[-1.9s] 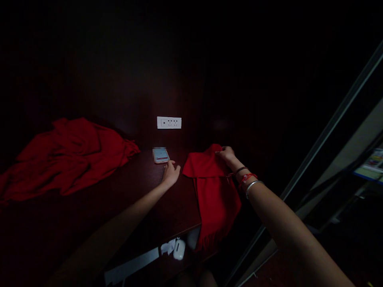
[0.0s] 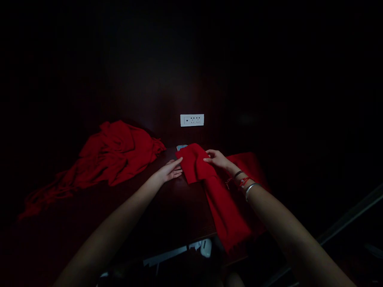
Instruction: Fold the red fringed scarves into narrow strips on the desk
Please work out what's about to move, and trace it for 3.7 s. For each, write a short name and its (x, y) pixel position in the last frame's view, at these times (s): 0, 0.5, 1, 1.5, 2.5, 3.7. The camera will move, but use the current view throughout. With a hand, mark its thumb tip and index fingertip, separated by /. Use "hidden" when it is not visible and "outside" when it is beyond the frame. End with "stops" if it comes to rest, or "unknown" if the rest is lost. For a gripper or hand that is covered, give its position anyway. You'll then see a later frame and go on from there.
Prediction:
red fringed scarf: (214, 187) (217, 188) (196, 200) (199, 199) (183, 195) (178, 180)
right hand: (204, 160)/(203, 156) (209, 158)/(208, 156) (190, 175)/(189, 163) (204, 168)/(203, 165) (207, 163)/(205, 154) (227, 155)/(227, 157)

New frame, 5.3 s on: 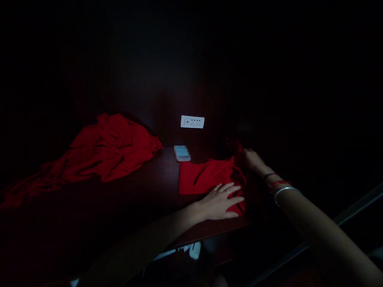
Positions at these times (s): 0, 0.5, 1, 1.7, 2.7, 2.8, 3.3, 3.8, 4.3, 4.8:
red fringed scarf: (215, 177) (164, 183) (140, 183) (128, 193) (129, 200) (131, 200) (130, 183) (146, 155) (156, 172) (151, 171)
left hand: (235, 212)/(243, 199) (119, 204)/(138, 203) (127, 201)/(126, 177) unknown
right hand: (240, 155)/(240, 153) (228, 156)/(228, 155) (194, 175)/(190, 171) (210, 180)/(204, 169) (203, 183)/(201, 181) (203, 180)/(199, 175) (203, 183)/(207, 182) (243, 146)/(248, 147) (237, 158)/(237, 158) (230, 149)/(230, 148)

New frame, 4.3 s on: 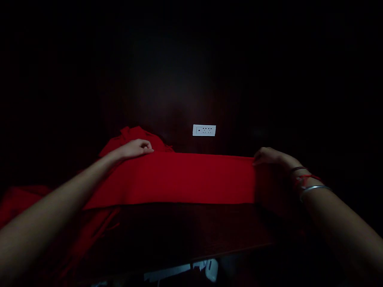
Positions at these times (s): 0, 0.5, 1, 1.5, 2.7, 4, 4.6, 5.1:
red fringed scarf: (171, 179) (165, 178) (167, 193) (159, 190) (163, 195) (173, 186) (171, 188) (175, 186)
left hand: (153, 150)/(152, 153) (194, 185)/(196, 178) (186, 180)/(190, 175) (185, 195)/(187, 184) (186, 186)/(180, 181) (198, 191)/(190, 185) (192, 194)/(198, 195) (177, 218)/(191, 197)
right hand: (254, 164)/(254, 164) (245, 156)/(244, 154) (202, 196)/(201, 202) (216, 214)/(210, 197) (209, 187)/(208, 179) (207, 177)/(205, 177) (207, 173)/(207, 165) (205, 176)/(208, 171)

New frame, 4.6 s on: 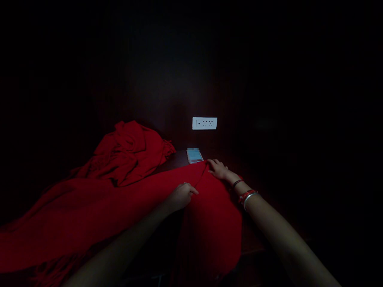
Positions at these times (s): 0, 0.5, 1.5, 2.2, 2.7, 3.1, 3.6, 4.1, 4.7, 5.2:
red fringed scarf: (171, 185) (174, 183) (169, 191) (173, 186) (171, 181) (171, 183) (165, 187) (164, 191) (164, 190) (167, 185)
left hand: (192, 192)/(198, 193) (176, 219)/(190, 196) (183, 185)/(183, 176) (180, 180)/(176, 171) (190, 201)/(180, 198) (179, 223)/(180, 206) (171, 210)/(174, 209) (156, 232)/(173, 213) (188, 198)/(192, 185) (190, 185)/(188, 176)
right hand: (208, 169)/(208, 161) (206, 173)/(209, 166) (197, 185)/(193, 182) (198, 182)/(200, 172) (203, 179)/(206, 171) (204, 179)/(206, 170) (202, 183)/(205, 173) (205, 181)/(206, 172) (207, 178)/(208, 171) (204, 175)/(198, 172)

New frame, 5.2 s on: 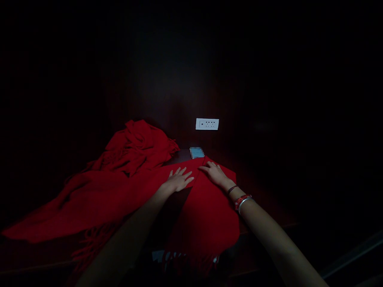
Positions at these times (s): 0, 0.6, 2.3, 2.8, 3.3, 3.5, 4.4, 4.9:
red fringed scarf: (172, 179) (173, 178) (167, 188) (188, 195) (206, 172) (217, 183) (209, 187) (204, 189)
right hand: (206, 171)/(200, 168) (203, 168)/(199, 167) (173, 185)/(169, 181) (179, 167)/(184, 155) (227, 147)/(225, 129) (257, 166)/(254, 155) (261, 163)/(258, 162) (201, 169)/(202, 162)

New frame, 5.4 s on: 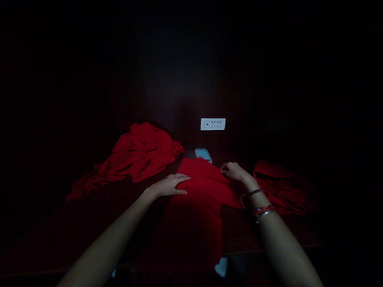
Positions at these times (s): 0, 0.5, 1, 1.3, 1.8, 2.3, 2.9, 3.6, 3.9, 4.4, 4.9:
red fringed scarf: (209, 193) (208, 195) (209, 197) (210, 197) (208, 193) (209, 191) (205, 191) (196, 190) stops
left hand: (187, 194)/(191, 179) (184, 183)/(186, 185) (183, 185)/(186, 187) (188, 183)/(192, 179) (186, 187)/(190, 175) (195, 182)/(195, 173) (187, 176)/(187, 169) (170, 191)/(174, 175) (182, 178)/(181, 167) (176, 179)/(177, 166) (174, 183)/(182, 169)
right hand: (221, 171)/(220, 172) (230, 195)/(226, 182) (247, 208)/(238, 202) (220, 186)/(219, 176) (224, 177)/(224, 170) (234, 176)/(230, 172) (244, 175)/(242, 175) (195, 196)/(191, 182) (197, 196)/(194, 185) (208, 189)/(200, 185) (212, 188)/(204, 183)

